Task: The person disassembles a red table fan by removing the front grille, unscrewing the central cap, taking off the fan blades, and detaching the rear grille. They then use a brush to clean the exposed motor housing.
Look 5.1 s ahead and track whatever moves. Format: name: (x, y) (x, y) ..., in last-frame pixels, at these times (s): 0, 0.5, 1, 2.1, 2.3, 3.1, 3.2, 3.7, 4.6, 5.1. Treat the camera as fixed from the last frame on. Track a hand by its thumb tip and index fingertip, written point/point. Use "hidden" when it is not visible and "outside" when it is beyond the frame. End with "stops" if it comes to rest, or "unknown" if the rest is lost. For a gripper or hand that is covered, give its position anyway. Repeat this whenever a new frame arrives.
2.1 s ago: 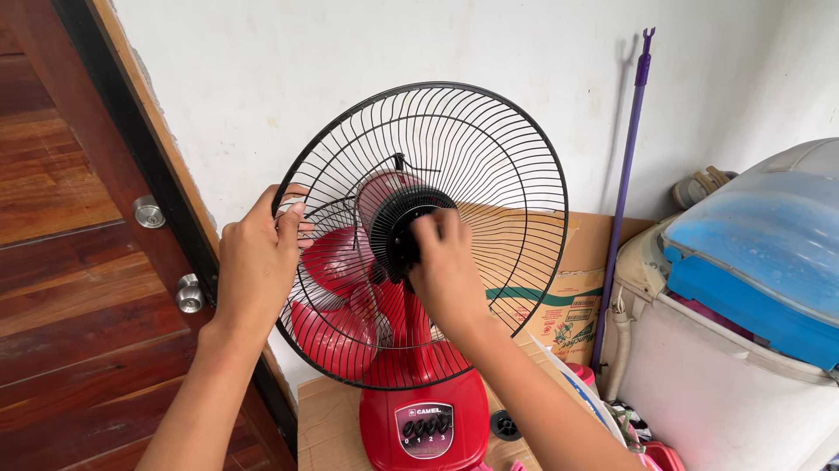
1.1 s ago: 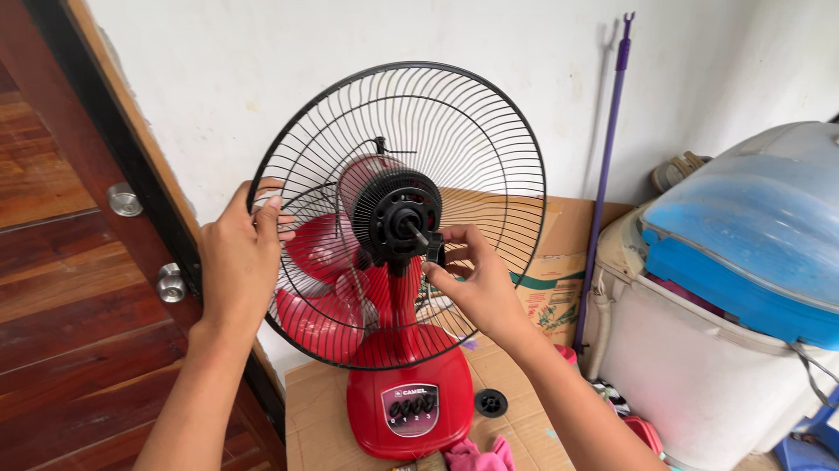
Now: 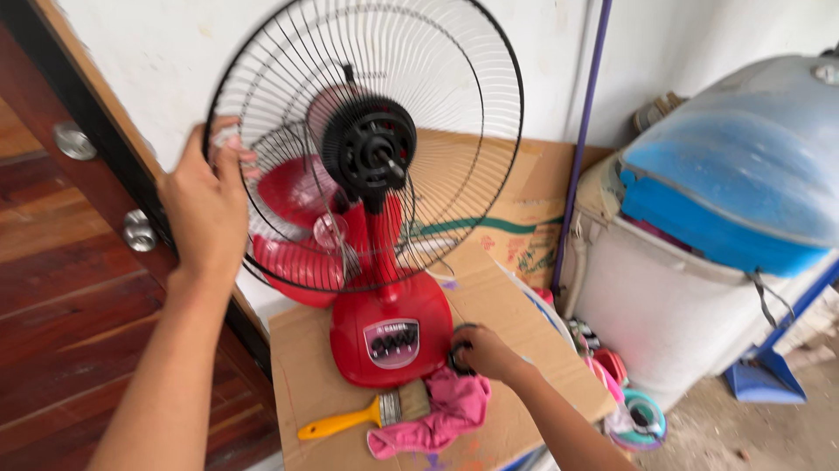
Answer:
black wire rear fan grille: (372, 147) (374, 153) (378, 148) (368, 184) (368, 185) (376, 199) (375, 213) (205, 348) (181, 275) (225, 231)
black plastic ring nut: (460, 356) (465, 334) (464, 350) (473, 363) (473, 363) (473, 363) (473, 363) (473, 363) (473, 363) hidden
left hand: (232, 136)/(237, 126) (234, 139)/(242, 131) (235, 136)/(244, 120) (199, 146)/(209, 134) (203, 149)/(209, 135) (203, 165)/(213, 151) (192, 173)/(205, 159) outside (28, 264)/(31, 250) (113, 206)/(114, 192)
right hand: (466, 353)/(457, 345) (468, 355)/(465, 325) (456, 361)/(458, 339) (413, 201)/(409, 160) (409, 203)/(404, 165) (417, 224)/(407, 191) (416, 233)/(406, 199) (276, 360)/(240, 305) (213, 293)/(208, 243) (266, 247)/(260, 211)

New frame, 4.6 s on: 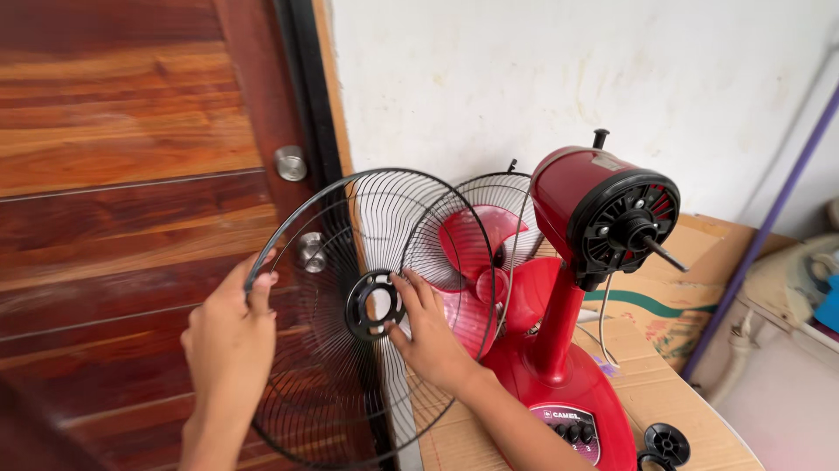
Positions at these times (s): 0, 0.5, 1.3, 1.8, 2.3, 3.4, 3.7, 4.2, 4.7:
black wire rear fan grille: (375, 306) (403, 264) (485, 246) (485, 240) (482, 245) (480, 246) (489, 245) (491, 248) (498, 241)
left hand: (268, 273)/(263, 257) (325, 224)/(323, 209) (411, 224)/(412, 199) (405, 228)/(405, 205) (404, 227)/(404, 210) (394, 247)/(388, 224) (398, 234)/(392, 215) (410, 237)/(394, 195) (423, 255)/(391, 213)
right hand: (388, 327)/(394, 275) (426, 285)/(428, 247) (491, 279)/(505, 241) (540, 357)/(528, 326) (533, 344)/(529, 328) (529, 347)/(526, 330) (528, 353)/(526, 337) (528, 360)/(517, 347) (507, 348)/(494, 333)

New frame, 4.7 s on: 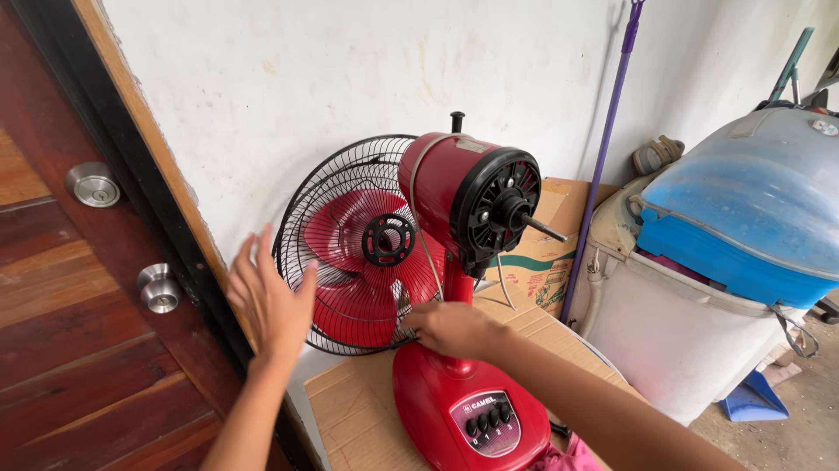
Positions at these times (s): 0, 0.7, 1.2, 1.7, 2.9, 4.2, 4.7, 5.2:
black wire rear fan grille: (387, 241) (387, 241) (387, 241) (387, 241) (387, 241) (370, 242) (362, 250) (331, 253)
red table fan body: (459, 285) (459, 285) (459, 285) (459, 285) (459, 285) (454, 295) (450, 301) (434, 307)
yellow-handled paintbrush: outside outside outside (433, 470) (381, 339) (285, 347) (282, 346) (269, 346)
pink cloth: (574, 458) (574, 458) (574, 458) outside (582, 408) stops
red fan blades: (367, 266) (367, 266) (367, 266) (367, 266) (367, 266) (367, 266) (358, 262) (342, 297)
left hand: (316, 266)/(266, 227) (455, 422)/(463, 421) outside outside (426, 330)/(410, 315) (324, 322)/(304, 332) (314, 324)/(283, 329) (302, 321)/(276, 329)
right hand: (425, 339)/(410, 328) (471, 364)/(455, 353) (493, 418)/(489, 412) (536, 457)/(516, 432) (504, 333)/(515, 286) (430, 292)/(440, 287) (425, 299)/(433, 296) (406, 319)/(420, 294)

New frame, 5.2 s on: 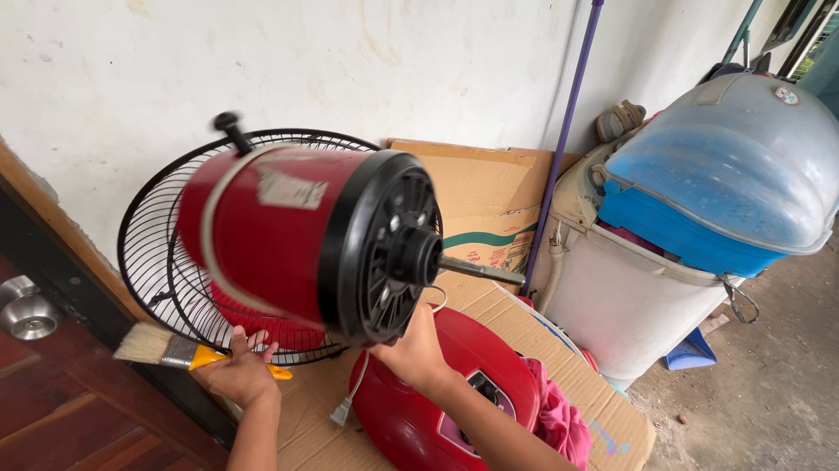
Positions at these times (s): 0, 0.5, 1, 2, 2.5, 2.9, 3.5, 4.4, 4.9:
black wire rear fan grille: (269, 249) (285, 154) (338, 279) (338, 286) (306, 289) (329, 289) (336, 317) (357, 310) outside
red table fan body: (387, 321) (359, 333) (367, 322) (359, 335) (358, 349) (370, 349) (380, 344) (395, 344) (394, 353)
yellow-handled paintbrush: (202, 357) (211, 355) (205, 356) (213, 355) (202, 352) (212, 345) (223, 370) (217, 390) outside
red fan blades: (278, 307) (281, 308) (285, 308) (281, 300) (272, 306) (287, 276) (288, 289) (301, 285) (296, 314)
left hand: (237, 330)/(206, 341) (238, 340)/(217, 342) (249, 335)/(192, 346) (249, 341)/(222, 346) (237, 344)/(220, 349) (239, 337)/(224, 342) (275, 353)/(245, 374) (270, 377)/(233, 393) outside
right hand: (354, 337)/(371, 305) (335, 368)/(331, 340) (344, 359)/(337, 340) (318, 356)/(352, 323) (320, 395)/(321, 359) (349, 415)/(344, 375) (360, 391)/(371, 340) (372, 390)/(375, 322) (388, 422)/(413, 333)

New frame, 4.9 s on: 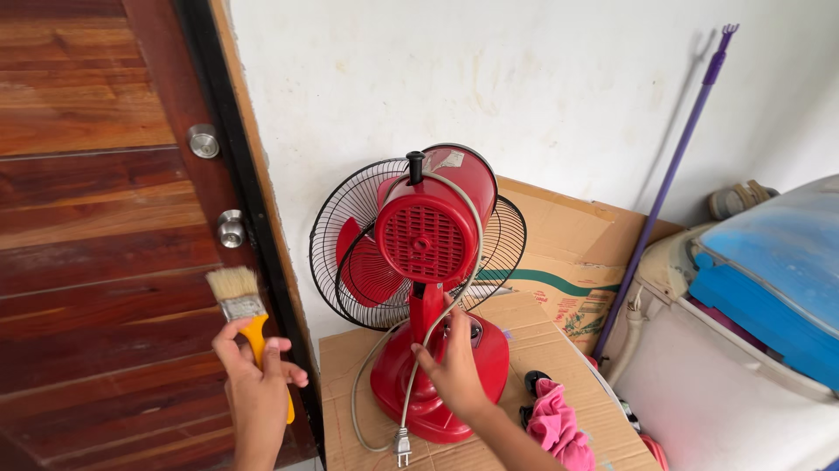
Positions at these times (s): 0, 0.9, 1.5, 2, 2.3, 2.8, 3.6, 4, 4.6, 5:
black wire rear fan grille: (435, 255) (435, 255) (435, 255) (435, 255) (435, 255) (435, 255) (435, 255) (435, 255) (435, 255) (533, 380)
red table fan body: (430, 298) (428, 303) (423, 312) (408, 313) (401, 317) (407, 324) (394, 328) (394, 341) (403, 322) (418, 316)
yellow-handled paintbrush: (252, 334) (337, 310) (345, 333) (373, 372) (339, 365) (316, 382) (379, 396) (334, 384) (266, 302) (362, 229)
left hand: (272, 341)/(258, 325) (361, 320)/(371, 302) (375, 352)/(368, 348) (375, 390)/(380, 364) (345, 375)/(346, 356) (343, 401)/(344, 380) (380, 427)/(371, 377) (343, 396)/(333, 366) (320, 339)/(292, 316) (437, 259)/(389, 235)
right hand: (414, 345)/(448, 292) (470, 197)/(445, 173) (449, 216)/(431, 189) (408, 245)/(411, 193) (399, 247)/(398, 187) (393, 251)/(390, 201) (401, 246)/(383, 214) (408, 247)/(384, 218) (427, 236)/(400, 198) (493, 393)/(509, 327)

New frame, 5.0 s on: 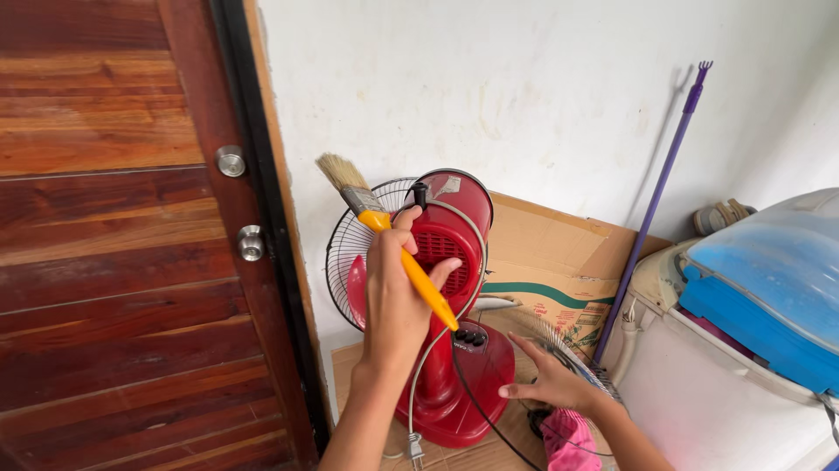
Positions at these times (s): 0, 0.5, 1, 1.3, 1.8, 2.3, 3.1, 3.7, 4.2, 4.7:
black wire rear fan grille: (537, 379) (550, 387) (546, 393) (555, 398) (595, 356) (591, 243) (510, 261) (500, 249) (489, 235) (474, 239)
red table fan body: (438, 314) (443, 307) (445, 308) (447, 314) (454, 320) (472, 312) (489, 310) (496, 312) stops
yellow-handled paintbrush: (385, 235) (382, 235) (379, 231) (374, 231) (375, 238) (383, 239) (402, 246) (400, 253) stops
left hand: (453, 263)/(411, 241) (446, 259)/(409, 246) (439, 256)/(405, 246) (436, 260)/(403, 241) (434, 266)/(399, 252) (442, 263)/(410, 251) (459, 265)/(430, 254) (457, 271)/(427, 265) (460, 272)/(430, 267) (465, 269)/(435, 266)
right hand: (500, 395)/(510, 333) (475, 443)/(492, 349) (491, 401)/(535, 358) (496, 416)/(525, 353) (559, 323)/(572, 292) (663, 205)/(573, 204) (525, 211)/(494, 206) (511, 195)/(485, 171) (513, 184)/(492, 155) (486, 201)/(492, 162)

